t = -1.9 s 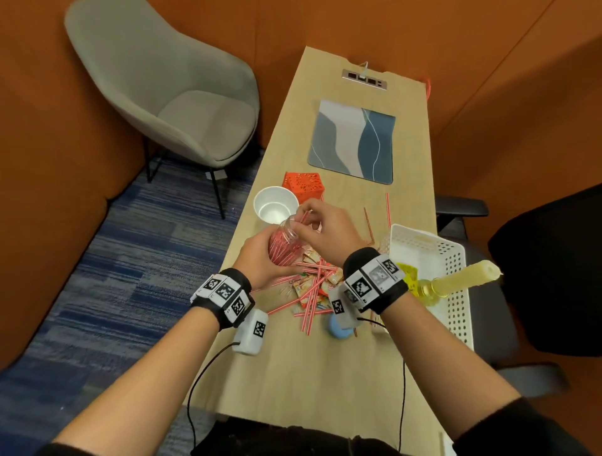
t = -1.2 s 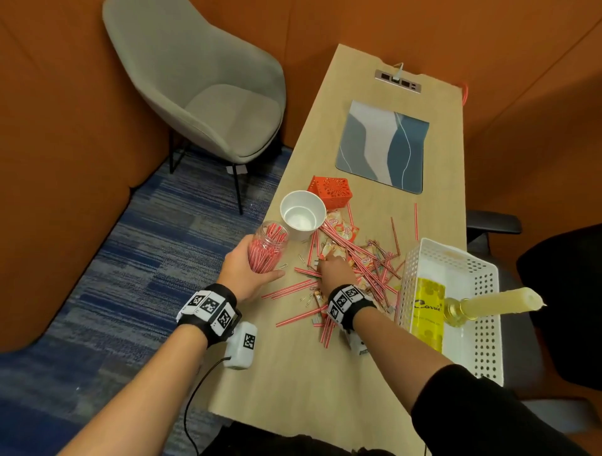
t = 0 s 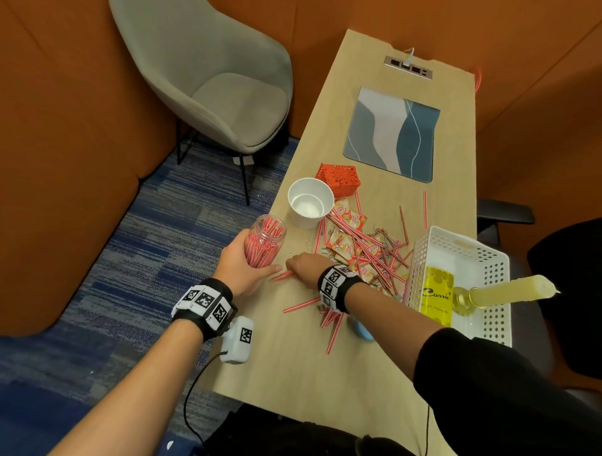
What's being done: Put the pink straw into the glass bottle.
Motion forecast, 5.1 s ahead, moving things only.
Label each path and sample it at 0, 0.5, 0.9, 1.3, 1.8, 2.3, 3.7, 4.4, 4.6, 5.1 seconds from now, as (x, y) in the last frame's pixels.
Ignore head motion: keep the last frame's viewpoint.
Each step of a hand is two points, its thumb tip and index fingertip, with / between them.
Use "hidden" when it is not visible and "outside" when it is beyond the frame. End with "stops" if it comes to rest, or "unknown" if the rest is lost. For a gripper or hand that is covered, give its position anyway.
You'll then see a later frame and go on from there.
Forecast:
clear glass bottle with pink straws: (264, 242) (278, 246) (292, 256) (288, 259) (299, 253) (336, 257) (366, 240) (377, 232) (373, 232) (378, 231)
bunch of pink straws: (296, 273) (330, 307) (329, 309) (319, 310) (363, 270) (430, 235) (412, 212) (453, 184) (423, 185) (437, 186)
left hand: (282, 270)/(264, 239) (295, 274)/(277, 241) (307, 286)/(290, 251) (304, 289)/(288, 254) (313, 283)/(298, 247) (346, 290)/(335, 248) (377, 269)/(366, 228) (389, 266)/(378, 226) (388, 261)/(378, 219) (393, 259)/(380, 220)
right hand: (298, 268)/(295, 267) (345, 331)/(317, 297) (341, 311)/(329, 294) (337, 307)/(336, 304) (348, 270)/(348, 276) (429, 220)/(420, 228) (398, 207)/(382, 210) (464, 153)/(450, 176) (417, 167)/(400, 189) (430, 172)/(417, 170)

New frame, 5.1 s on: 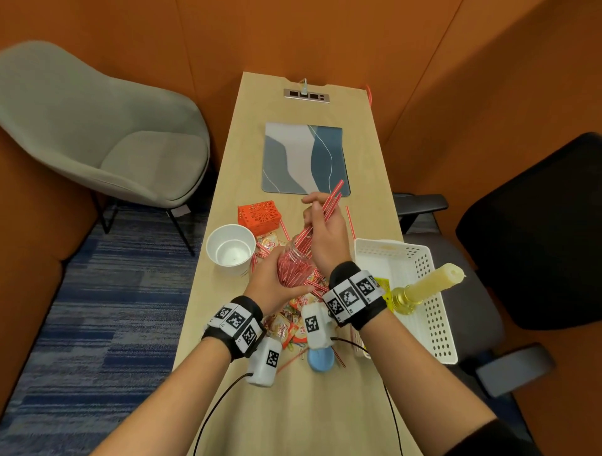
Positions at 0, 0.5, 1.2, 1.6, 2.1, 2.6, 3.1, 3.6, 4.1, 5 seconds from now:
clear glass bottle with pink straws: (295, 264) (290, 263) (245, 212) (216, 209) (225, 208) (226, 215) (245, 213) (300, 242) (285, 262) (281, 260)
bunch of pink straws: (319, 217) (312, 228) hidden hidden hidden hidden hidden hidden hidden hidden
bunch of pink straws: hidden hidden (283, 260) (268, 252) (271, 253) (278, 250) (315, 211) (333, 177) (310, 256) hidden
left hand: (315, 289)/(296, 252) (312, 285)/(292, 248) (268, 238)/(248, 210) (240, 229)/(218, 202) (250, 228)/(228, 200) (251, 235)/(230, 208) (267, 237)/(247, 207) (318, 272)/(303, 231) (305, 296)/(283, 247) (304, 287)/(285, 243)
right hand: (316, 203)/(304, 203) (287, 231)/(285, 228) (307, 206)/(300, 208) (269, 263)/(275, 252) (279, 262)/(276, 250) (273, 252)/(270, 250) (314, 201)/(310, 209) (339, 161)/(333, 186) (300, 232)/(302, 227) (285, 235)/(276, 222)

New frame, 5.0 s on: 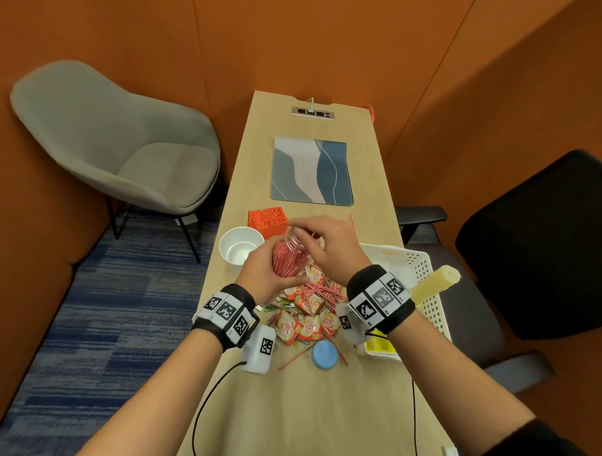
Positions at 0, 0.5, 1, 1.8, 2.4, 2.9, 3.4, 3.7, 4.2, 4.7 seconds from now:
clear glass bottle with pink straws: (291, 255) (276, 236) (280, 237) (279, 244) (278, 245) (276, 222) (277, 221) (279, 227) (295, 246) (312, 267)
bunch of pink straws: (324, 290) (316, 282) (316, 280) (321, 267) (348, 242) (324, 244) (316, 241) (312, 248) (357, 200) (336, 222)
left hand: (312, 280)/(294, 240) (294, 258)/(276, 230) (297, 257)/(279, 233) (297, 264)/(279, 235) (295, 266)/(277, 236) (295, 240)/(276, 217) (298, 236)/(280, 213) (298, 245)/(281, 220) (312, 269)/(296, 240) (328, 297)/(312, 259)
right hand: (297, 230)/(288, 219) (302, 295)/(322, 276) (316, 293)/(319, 287) (311, 264)/(323, 266) (341, 238)/(337, 238) (317, 249)/(326, 249) (316, 252)/(320, 249) (314, 253)/(319, 253) (353, 191)/(341, 204) (330, 200)/(334, 225)

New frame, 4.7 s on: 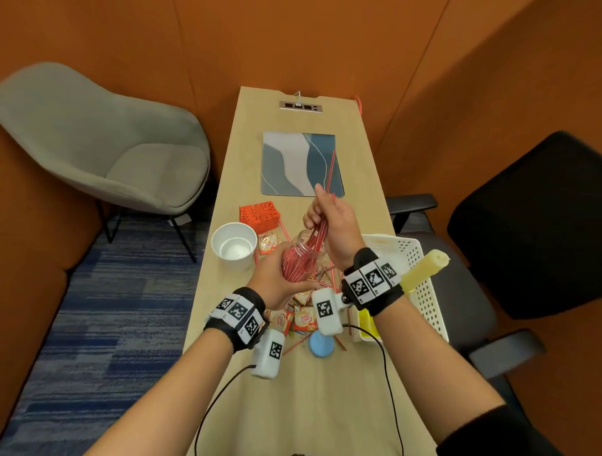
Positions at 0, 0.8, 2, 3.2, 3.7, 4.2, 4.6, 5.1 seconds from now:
clear glass bottle with pink straws: (302, 258) (283, 244) (277, 233) (277, 242) (288, 254) (283, 256) (286, 258) (275, 257)
bunch of pink straws: (323, 212) (294, 215) hidden hidden hidden hidden hidden hidden
bunch of pink straws: (324, 272) (324, 272) (328, 265) (328, 275) (336, 192) (301, 231) (300, 238) (281, 243)
left hand: (319, 286)/(303, 250) (303, 271)/(284, 235) (294, 253)/(277, 223) (292, 264)/(278, 236) (303, 281)/(288, 250) (302, 283)/(284, 249) (303, 288)/(286, 254) (295, 279)/(279, 247)
right hand: (315, 189)/(320, 214) (281, 211)/(285, 215) (317, 276)/(330, 259) (322, 267)/(321, 272) (347, 170)/(343, 196) (290, 227)/(286, 234) (298, 232)/(301, 232) (281, 241)/(279, 242)

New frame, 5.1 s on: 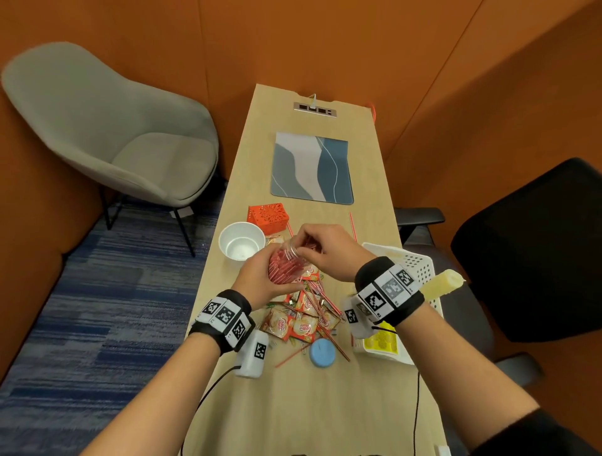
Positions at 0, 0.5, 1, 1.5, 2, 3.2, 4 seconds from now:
clear glass bottle with pink straws: (287, 262) (285, 253) (286, 256) (283, 257) (288, 262) (277, 246) (269, 184)
bunch of pink straws: (297, 250) (297, 236) hidden hidden hidden hidden hidden
bunch of pink straws: (325, 298) (325, 298) (320, 294) (322, 298) (323, 288) (323, 261) (315, 240)
left hand: (306, 287)/(291, 252) (305, 273)/(288, 238) (302, 277)/(286, 251) (299, 279)/(284, 252) (304, 287)/(287, 255) (295, 270)/(278, 243) (288, 196)/(273, 179)
right hand: (296, 247)/(294, 248) (301, 225)/(291, 229) (310, 306)/(324, 295) (313, 306)/(330, 299) (325, 300)/(329, 301) (315, 283)/(318, 291) (313, 251)/(317, 256)

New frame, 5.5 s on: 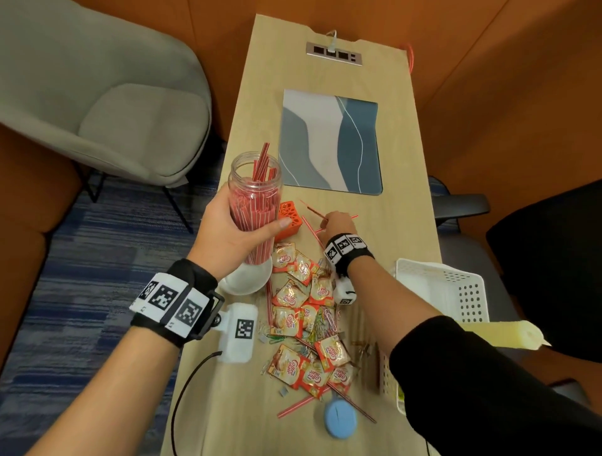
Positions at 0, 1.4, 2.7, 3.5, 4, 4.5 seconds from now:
clear glass bottle with pink straws: (254, 201) (263, 209) (260, 220) (291, 312) (300, 352) (273, 340)
bunch of pink straws: (324, 218) (353, 202) (324, 222) (434, 220) (365, 342) (300, 355)
left hand: (288, 220)/(262, 187) (292, 231)/(272, 195) (293, 242)/(270, 204) (318, 357)/(296, 295) (332, 397)/(307, 326) (302, 390)/(275, 322)
right hand: (323, 231)/(324, 230) (353, 224)/(354, 214) (321, 237)/(325, 235) (424, 187)/(419, 253) (329, 320)/(318, 369) (285, 353)/(295, 337)

